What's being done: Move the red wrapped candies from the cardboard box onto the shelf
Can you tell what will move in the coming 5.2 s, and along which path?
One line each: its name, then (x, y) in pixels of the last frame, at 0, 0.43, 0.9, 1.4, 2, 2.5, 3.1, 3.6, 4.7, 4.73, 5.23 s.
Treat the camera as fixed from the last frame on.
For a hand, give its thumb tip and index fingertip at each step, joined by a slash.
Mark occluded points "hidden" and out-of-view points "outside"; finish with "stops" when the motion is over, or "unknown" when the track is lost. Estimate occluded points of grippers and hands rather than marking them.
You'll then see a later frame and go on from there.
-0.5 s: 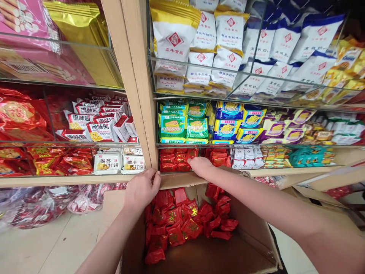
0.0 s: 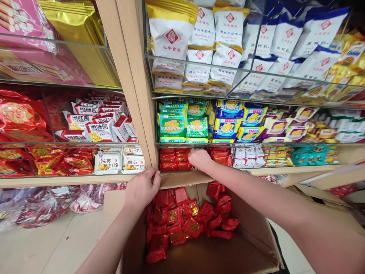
red wrapped candy: hidden hidden hidden hidden hidden hidden hidden hidden (202, 208) (204, 204) (185, 156)
left hand: (158, 173)/(155, 178) (159, 173)/(156, 178) (159, 173)/(156, 178) (158, 173)/(156, 178) (157, 173)/(155, 179) (158, 173)/(155, 179) (159, 173)/(156, 178) (159, 172)/(155, 178) (186, 208)/(185, 197) (186, 207)/(185, 195) (153, 174)/(152, 175)

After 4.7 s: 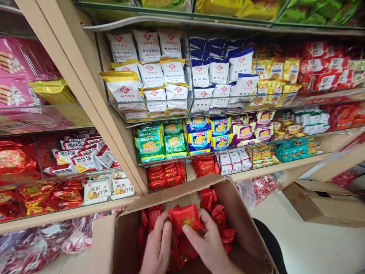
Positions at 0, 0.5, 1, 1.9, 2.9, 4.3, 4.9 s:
red wrapped candy: (185, 218) (169, 173) (169, 171) hidden hidden hidden hidden
left hand: (168, 224)/(169, 212) (138, 196)/(139, 197) (137, 198)/(138, 201) stops
right hand: (185, 225)/(186, 217) (178, 177)/(173, 174) (173, 172)/(173, 170) unknown

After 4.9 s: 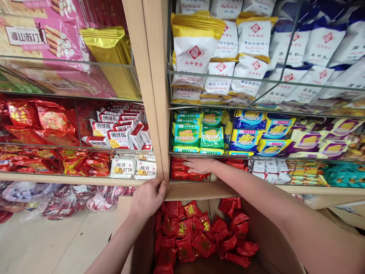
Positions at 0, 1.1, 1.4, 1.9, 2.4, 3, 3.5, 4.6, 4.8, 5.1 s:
red wrapped candy: (203, 246) (203, 246) (203, 246) (203, 246) (203, 246) (213, 245) (223, 251) (199, 169) (197, 164) (194, 164)
left hand: (163, 183)/(162, 188) (164, 183)/(162, 187) (163, 183)/(162, 187) (162, 183)/(160, 188) (164, 183)/(161, 187) (188, 238)/(189, 218) (211, 259)/(213, 257) (161, 184)/(160, 188) (160, 186)/(160, 189) (159, 186)/(159, 191)
right hand: (188, 171)/(181, 163) (187, 171)/(184, 164) (186, 168)/(184, 162) (187, 172)/(182, 162) (205, 258)/(197, 225) (212, 242)/(212, 232) (233, 242)/(232, 245) (205, 173)/(204, 167) (201, 166)/(200, 163) (197, 162)/(200, 161)

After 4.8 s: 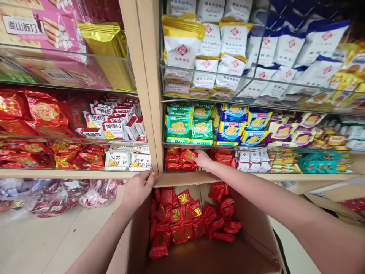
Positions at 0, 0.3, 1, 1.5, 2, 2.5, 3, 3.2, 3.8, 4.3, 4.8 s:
red wrapped candy: (194, 209) (194, 209) (194, 209) (194, 209) (194, 209) (194, 209) (194, 209) (194, 210) (193, 210) (202, 230) (190, 194)
left hand: (154, 174)/(154, 178) (153, 174)/(153, 180) (153, 175)/(153, 180) (153, 174)/(153, 181) (153, 174)/(153, 180) (154, 174)/(153, 181) (153, 174)/(153, 180) (153, 173)/(152, 179) (160, 194)/(164, 183) (193, 214)/(193, 230) (180, 185)/(184, 201)
right hand: (192, 157)/(192, 155) (189, 154)/(192, 153) (192, 153)/(190, 151) (194, 159)/(189, 155) (193, 159)/(189, 161) (192, 161)/(190, 164) (195, 189)/(194, 193) (190, 229)/(185, 210) (196, 213)/(195, 209) (214, 220)/(210, 223) (204, 208)/(195, 199)

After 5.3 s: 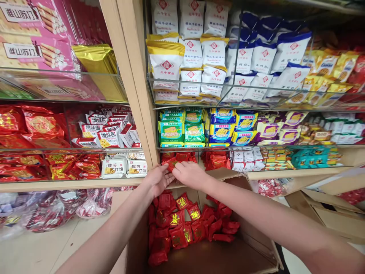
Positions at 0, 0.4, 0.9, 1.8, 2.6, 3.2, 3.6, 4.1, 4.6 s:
red wrapped candy: (169, 163) (169, 158) hidden hidden hidden (189, 157) (190, 159) (181, 156) hidden
left hand: (171, 165)/(170, 166) (175, 157)/(175, 156) (181, 154)/(177, 148) (182, 147)/(179, 141) (181, 150)/(180, 148) (183, 164)/(183, 163) (191, 165)/(190, 164) (178, 154)/(180, 153) (182, 146)/(182, 145)
right hand: (177, 174)/(178, 175) (182, 179)/(183, 179) (189, 181)/(191, 184) (189, 182)/(192, 185) (190, 183)/(192, 185) (194, 175)/(195, 171) (193, 166)/(194, 161) (197, 169)/(195, 170) (197, 169)/(195, 170)

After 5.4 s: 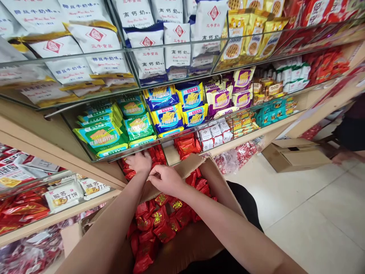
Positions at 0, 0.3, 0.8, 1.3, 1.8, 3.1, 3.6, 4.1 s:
red wrapped candy: hidden hidden hidden hidden (168, 211) (138, 159) hidden hidden
left hand: (149, 150)/(144, 151) (155, 148)/(151, 150) (153, 154)/(149, 153) (140, 251)/(149, 239) (157, 235)/(155, 215) (140, 158)/(136, 157) (137, 151)/(131, 146) (135, 151)/(133, 146)
right hand: (152, 177)/(150, 179) (151, 177)/(150, 178) (149, 178)/(147, 179) (183, 184)/(182, 176) (174, 206)/(172, 201) (176, 226)/(178, 227) unknown

